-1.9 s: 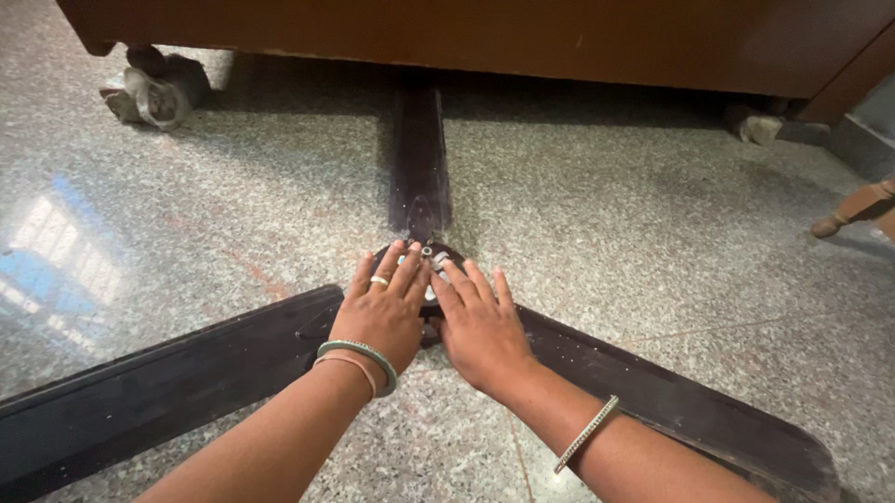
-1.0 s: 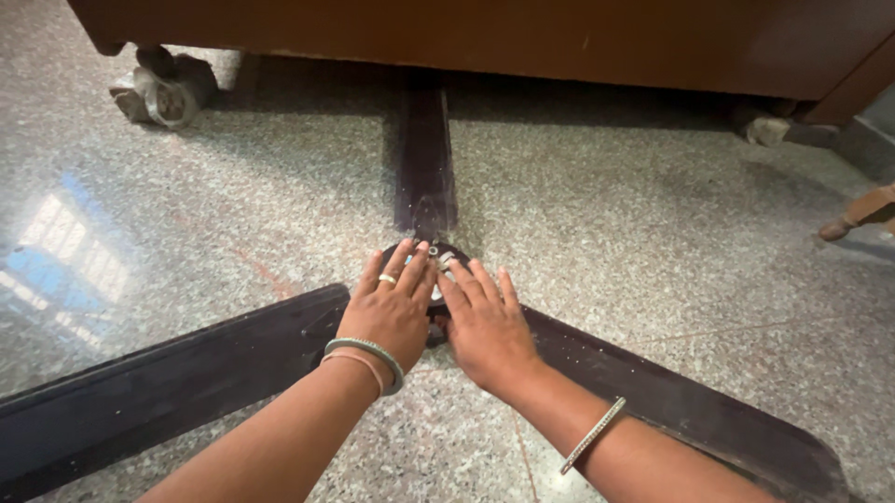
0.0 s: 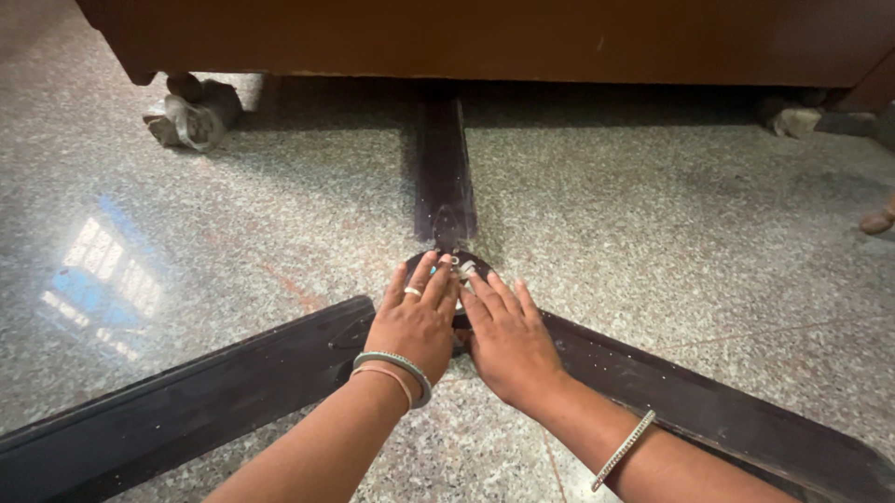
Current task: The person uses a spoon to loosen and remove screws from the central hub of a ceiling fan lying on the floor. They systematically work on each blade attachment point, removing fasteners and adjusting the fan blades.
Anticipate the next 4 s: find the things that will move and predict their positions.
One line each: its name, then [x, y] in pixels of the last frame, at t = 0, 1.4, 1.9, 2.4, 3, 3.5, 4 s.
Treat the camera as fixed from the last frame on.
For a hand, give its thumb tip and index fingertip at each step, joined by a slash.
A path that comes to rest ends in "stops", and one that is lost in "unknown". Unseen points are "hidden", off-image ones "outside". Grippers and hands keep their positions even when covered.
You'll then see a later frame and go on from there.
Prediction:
left hand: [449, 323]/[451, 274] [446, 329]/[450, 291] [441, 343]/[446, 290] [431, 347]/[431, 274] [420, 349]/[412, 279] [426, 365]/[419, 293] [444, 364]/[435, 290]
right hand: [471, 335]/[465, 284] [465, 346]/[464, 307] [458, 352]/[461, 302] [440, 349]/[454, 286] [454, 353]/[455, 295] [463, 356]/[462, 300] [464, 365]/[460, 311]

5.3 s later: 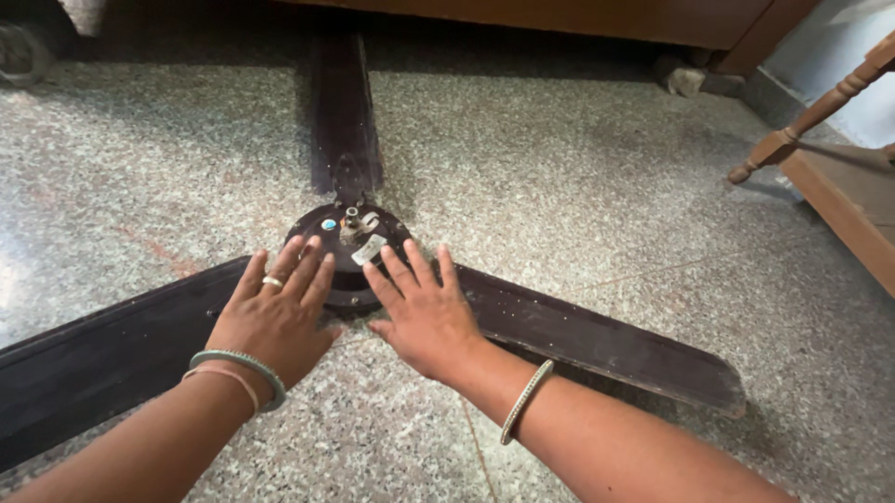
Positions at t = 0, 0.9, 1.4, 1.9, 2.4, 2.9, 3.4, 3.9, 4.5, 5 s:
dark brown ceiling fan: [348, 251] [348, 251] [348, 251] [348, 251] [348, 251] [348, 251] [354, 267] [372, 257] [379, 262] [379, 262]
left hand: [341, 329]/[329, 251] [287, 385]/[278, 306] [243, 423]/[220, 344] [213, 443]/[181, 366] [179, 484]/[145, 413] [155, 501]/[127, 440] [122, 473]/[78, 407] [158, 429]/[123, 359] [121, 443]/[84, 379] outside
right hand: [371, 329]/[370, 265] [347, 365]/[329, 309] [307, 396]/[282, 338] [297, 411]/[262, 355] [290, 427]/[254, 374] [284, 430]/[247, 378] [305, 410]/[273, 360] [400, 356]/[374, 343] [387, 392]/[361, 349] [312, 410]/[293, 365]

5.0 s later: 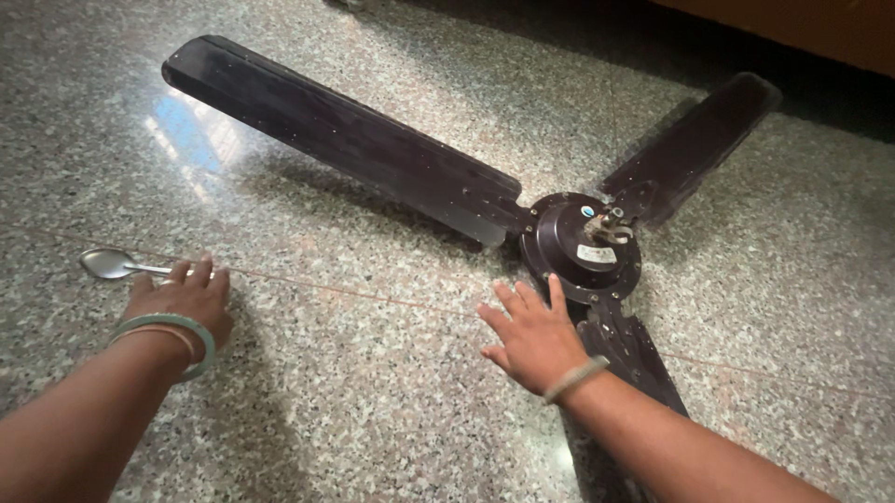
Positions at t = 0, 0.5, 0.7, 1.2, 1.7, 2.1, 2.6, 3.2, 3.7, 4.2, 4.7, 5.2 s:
steel spoon: [145, 268] [148, 268] [158, 271] [299, 277] [343, 274] [339, 279] [350, 269] [440, 325] [443, 347] [524, 322] [599, 337] [670, 349]
left hand: [220, 310]/[222, 265] [204, 318]/[220, 276] [216, 328]/[229, 279] [342, 334]/[360, 294] [339, 322]/[376, 295] [365, 331]/[370, 327] [333, 316]/[345, 282] [388, 324]/[404, 303] [399, 346]/[400, 341] [475, 327]/[465, 323] [532, 292]/[533, 290] [555, 296]/[557, 311]
right hand: [485, 353]/[482, 306] [481, 348]/[480, 302] [477, 348]/[477, 301] [458, 352]/[458, 301] [458, 362]/[456, 310] [458, 367]/[455, 312] [461, 364]/[459, 311] [475, 374]/[474, 314] [487, 385]/[483, 324] [526, 360]/[523, 297] [581, 347]/[562, 308] [589, 350]/[573, 344]

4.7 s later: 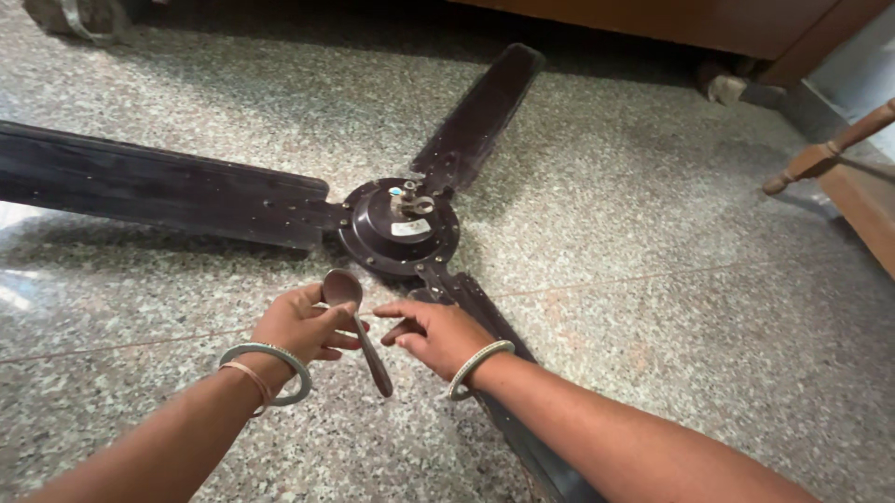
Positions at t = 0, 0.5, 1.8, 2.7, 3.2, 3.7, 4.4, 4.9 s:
dark brown ceiling fan: [400, 226] [400, 226] [397, 238] [402, 246] [405, 267] [409, 274] stops
steel spoon: [361, 334] [386, 332] [460, 343] [485, 336] [490, 366] [479, 351] [465, 331] [466, 352]
left hand: [348, 305]/[354, 303] [373, 301]/[382, 314] [268, 306]/[294, 264] [238, 327]/[288, 283] [245, 353]/[290, 309] [275, 380]/[310, 316] [349, 339]/[390, 298] [333, 337]/[365, 299]
right hand: [398, 341]/[374, 311] [393, 344]/[377, 343] [471, 369]/[449, 319] [508, 335]/[478, 306] [513, 363]/[482, 330] [496, 365]/[488, 345] [489, 350]/[482, 329] [486, 361]/[475, 329]

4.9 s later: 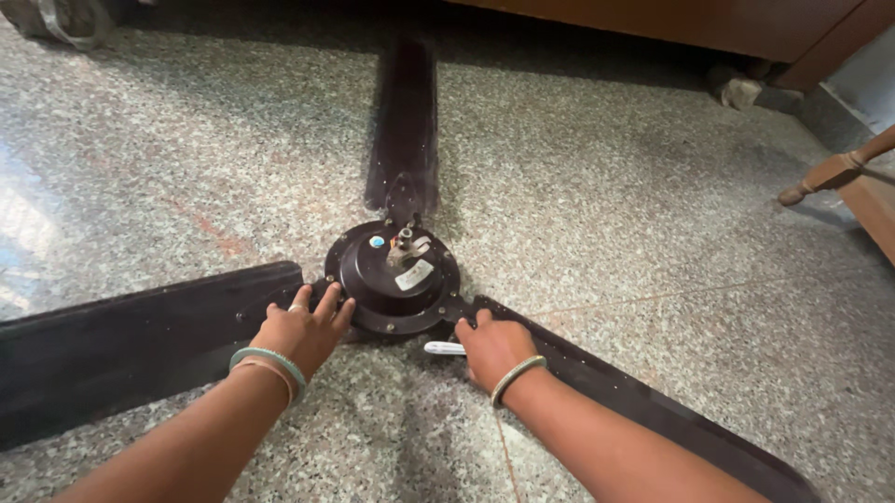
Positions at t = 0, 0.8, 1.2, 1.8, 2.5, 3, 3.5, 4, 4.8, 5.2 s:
dark brown ceiling fan: [393, 274] [391, 296] [388, 298] [385, 296] [383, 304] stops
steel spoon: [456, 349] [436, 347] [393, 343] [366, 307] [357, 301] [347, 305] [345, 308] [335, 315] [330, 326] [327, 327]
left hand: [318, 337]/[350, 296] [316, 379]/[350, 330] [307, 381]/[311, 313] [296, 385]/[302, 318] [260, 416]/[268, 287] [248, 415]/[255, 295] [249, 417]/[256, 297] [250, 417]/[255, 299] [245, 422]/[251, 303] [246, 426]/[252, 306]
right hand: [476, 357]/[466, 325] [430, 361]/[448, 344] [407, 343]/[416, 335] [396, 322]/[380, 302] [362, 307]/[363, 282] [355, 308]/[352, 284] [352, 310]/[349, 288] [349, 303]/[338, 302] [343, 313]/[339, 310] [346, 310]/[348, 312]

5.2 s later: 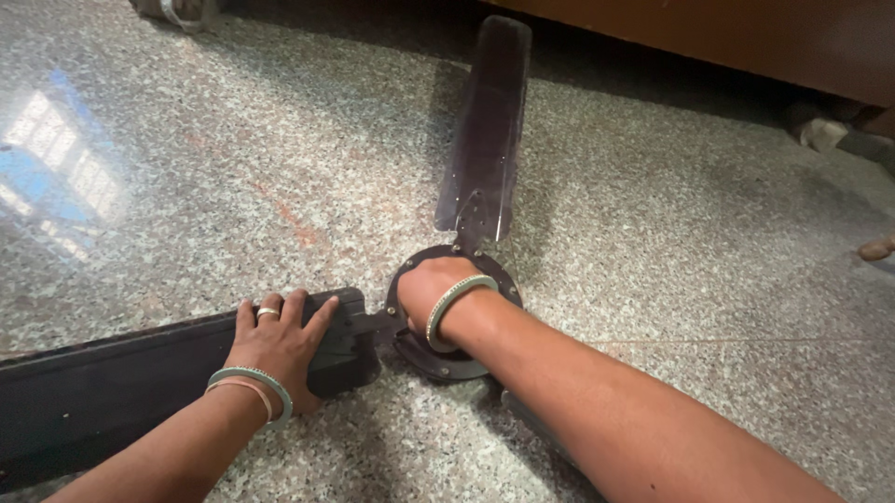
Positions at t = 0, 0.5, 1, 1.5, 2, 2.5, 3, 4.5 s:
right hand: [427, 314]/[427, 316] [436, 320]/[439, 314] [433, 319]/[428, 308] [420, 311]/[420, 308] [406, 313]/[410, 314] [431, 304]/[432, 305] [431, 308]/[432, 309] [442, 299]/[438, 298]

